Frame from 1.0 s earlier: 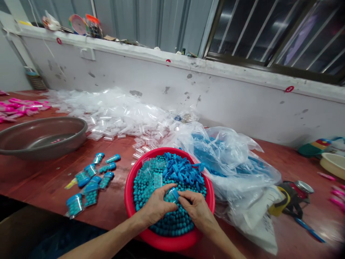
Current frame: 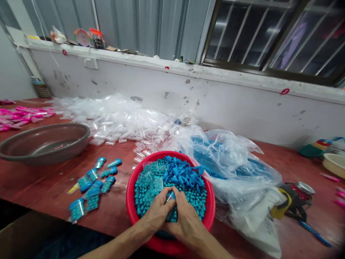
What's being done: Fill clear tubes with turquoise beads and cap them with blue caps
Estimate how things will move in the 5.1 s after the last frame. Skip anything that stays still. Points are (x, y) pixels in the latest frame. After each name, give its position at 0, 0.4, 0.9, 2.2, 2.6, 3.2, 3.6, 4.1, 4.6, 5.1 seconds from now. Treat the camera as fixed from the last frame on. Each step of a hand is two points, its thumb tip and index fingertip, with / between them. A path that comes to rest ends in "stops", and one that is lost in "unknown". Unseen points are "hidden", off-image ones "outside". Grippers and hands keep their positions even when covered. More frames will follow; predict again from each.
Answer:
clear bead tube: (170, 198) (170, 200) hidden (114, 188) stops
clear bead tube: hidden hidden hidden hidden (176, 194) (182, 191) (186, 190) (185, 191) (177, 194) (170, 198)
blue cap: (171, 194) (171, 197) hidden (118, 182) stops
blue cap: hidden hidden hidden hidden hidden hidden (203, 180) (188, 183) (181, 184) (174, 189)
left hand: (178, 199)/(179, 193) (177, 199)/(178, 199) (120, 180)/(122, 173) (185, 197)/(183, 198) (181, 194)/(178, 192) (190, 188)/(190, 189) (192, 187)/(191, 188) (189, 191)/(187, 190) (181, 191)/(181, 189) (176, 191)/(176, 185)
right hand: (165, 225)/(171, 188) (163, 225)/(168, 191) (172, 192)/(168, 185) (193, 190)/(188, 187) (186, 187)/(182, 182) (191, 188)/(186, 184) (205, 183)/(201, 178) (194, 185)/(188, 179) (186, 188)/(180, 181) (182, 197)/(174, 192)

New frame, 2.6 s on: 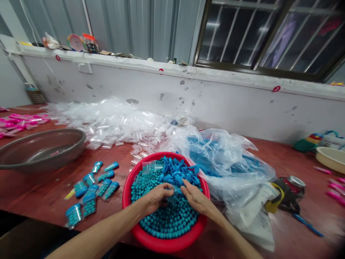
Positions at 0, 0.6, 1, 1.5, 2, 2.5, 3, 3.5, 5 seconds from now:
clear bead tube: (171, 194) (177, 192) (181, 190) (179, 191) (170, 194) (162, 198) (165, 199) (163, 198) (160, 197)
blue cap: hidden hidden (197, 180) (183, 183) (175, 184) (168, 190) (169, 193) (167, 194) (162, 194)
left hand: (175, 194)/(173, 192) (186, 187)/(186, 188) (186, 187)/(187, 187) (183, 190)/(182, 189) (175, 191)/(176, 189) (170, 191)/(171, 186) (170, 196)/(172, 190) (168, 197)/(169, 193) (168, 197)/(169, 195)
right hand: (181, 187)/(177, 182) (186, 188)/(181, 184) (198, 182)/(195, 177) (188, 185)/(183, 179) (181, 187)/(175, 181) (177, 197)/(169, 192) (174, 197)/(172, 207) (173, 195)/(174, 177) (155, 221)/(160, 188)

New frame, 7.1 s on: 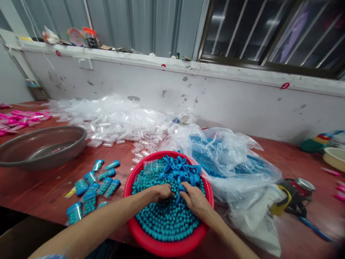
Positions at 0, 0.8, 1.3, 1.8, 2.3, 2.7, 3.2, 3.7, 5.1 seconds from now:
clear bead tube: hidden hidden (174, 191) (169, 194) (169, 195) (169, 195) (169, 195) (168, 193) (90, 183)
blue cap: (183, 188) (183, 186) (177, 182) (172, 188) (173, 189) (173, 188) (172, 190) (169, 188) (86, 187)
right hand: (182, 192)/(180, 188) (185, 188)/(182, 184) (181, 185)/(174, 179) (177, 190)/(170, 189) (177, 191)/(170, 192) (178, 190)/(171, 188) (178, 195)/(174, 189) (164, 218)/(168, 182) (151, 178)/(147, 172)

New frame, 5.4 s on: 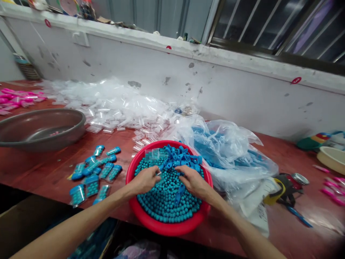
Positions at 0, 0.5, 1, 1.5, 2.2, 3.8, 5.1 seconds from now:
clear bead tube: (157, 173) (166, 175) (175, 178) (171, 182) (168, 184) hidden (126, 160)
blue cap: hidden hidden (187, 175) (176, 176) (172, 180) hidden (123, 159)
left hand: (159, 179)/(161, 178) (181, 181)/(179, 183) (180, 176)/(178, 174) (177, 179)/(175, 178) (174, 181)/(173, 177) (126, 166)/(130, 163) (183, 186)/(181, 186)
right hand: (178, 180)/(172, 172) (180, 189)/(179, 182) (189, 175)/(183, 170) (178, 179)/(172, 168) (176, 185)/(168, 184) (168, 192)/(165, 182) (189, 180)/(184, 175)

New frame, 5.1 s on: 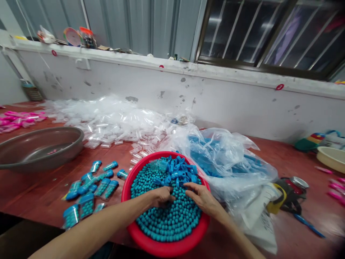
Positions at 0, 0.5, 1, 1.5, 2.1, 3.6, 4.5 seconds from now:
clear bead tube: hidden (163, 190) (147, 192) (158, 193) (160, 198) stops
blue cap: hidden hidden hidden (163, 186) (165, 190) (166, 193) (162, 195)
left hand: (181, 198)/(180, 198) (167, 185)/(165, 182) (154, 184)/(152, 185) (162, 192)/(161, 188) (166, 191)/(166, 189) (168, 195)/(168, 191) (169, 196)/(170, 198)
right hand: (186, 191)/(181, 186) (183, 193)/(179, 190) (154, 186)/(154, 189) (167, 189)/(162, 187) (171, 194)/(165, 192) (174, 199)/(169, 188) (156, 224)/(160, 190)

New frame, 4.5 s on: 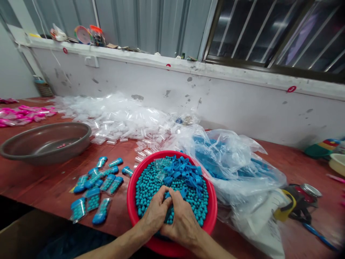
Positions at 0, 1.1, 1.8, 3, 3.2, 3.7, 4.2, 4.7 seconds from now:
clear bead tube: (168, 197) (108, 187) stops
clear bead tube: hidden (166, 184) (174, 191) (162, 197) (163, 198) (168, 196) (169, 196) (167, 198)
blue cap: (168, 194) (110, 177) stops
left hand: (174, 195)/(175, 198) (164, 187)/(167, 184) (180, 191)/(177, 190) (170, 190)/(166, 191) (169, 191)/(167, 191) (171, 194)/(171, 189) (173, 194)/(173, 185) (173, 194)/(172, 189)
right hand: (161, 222)/(165, 188) (171, 182)/(168, 183) (184, 191)/(181, 188) (174, 194)/(169, 188) (178, 191)/(172, 185) (174, 190)/(170, 190) (176, 188)/(171, 197) (177, 203)/(169, 197)

